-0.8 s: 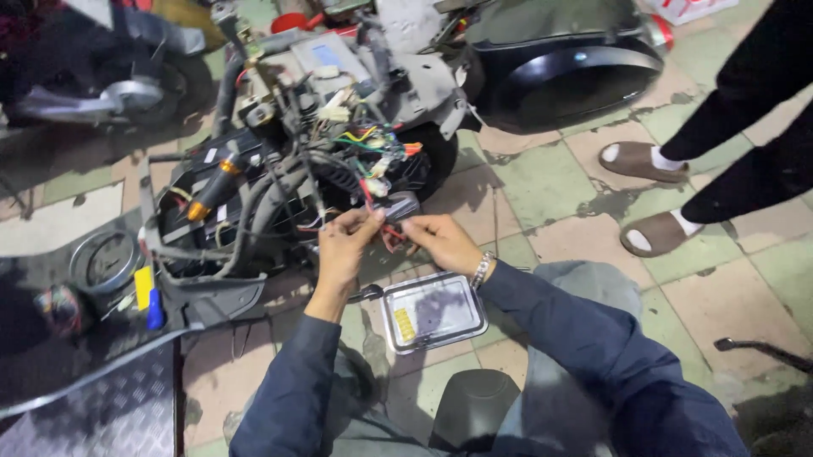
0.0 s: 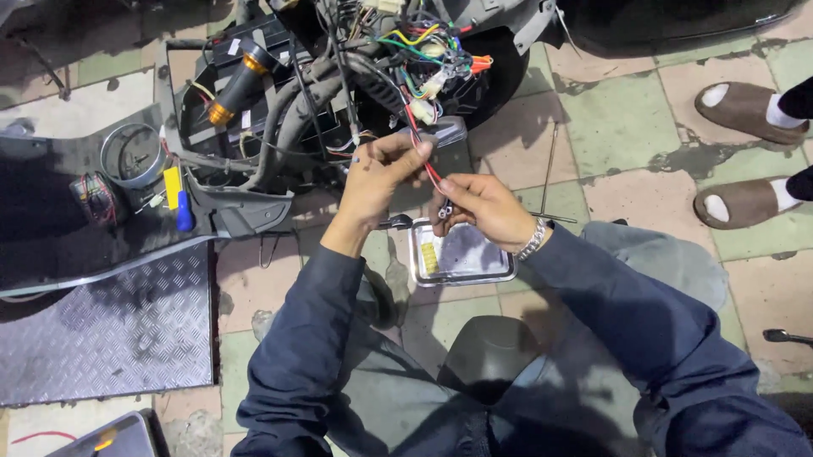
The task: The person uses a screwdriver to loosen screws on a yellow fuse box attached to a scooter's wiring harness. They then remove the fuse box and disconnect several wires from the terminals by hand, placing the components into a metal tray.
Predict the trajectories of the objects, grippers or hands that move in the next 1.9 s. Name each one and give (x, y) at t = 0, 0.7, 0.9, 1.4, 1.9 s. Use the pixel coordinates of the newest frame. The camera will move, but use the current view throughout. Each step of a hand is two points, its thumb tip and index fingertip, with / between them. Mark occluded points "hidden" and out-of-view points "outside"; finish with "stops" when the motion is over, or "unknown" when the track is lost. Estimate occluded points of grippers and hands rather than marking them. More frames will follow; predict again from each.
red and black wires with ring terminals: (428, 168) (425, 152) (453, 131) stops
multicolored wire bundle with connectors: (445, 61) (445, 61) (445, 61) (463, 50) (475, 55)
left hand: (434, 149)/(429, 147) (435, 161)/(427, 158) (446, 163)/(438, 151) (438, 80)/(436, 36) (447, 74)/(450, 45)
right hand: (447, 181)/(436, 200) (452, 188)/(455, 166) (488, 126)/(495, 103) (489, 72)/(485, 44) (491, 81)/(494, 57)

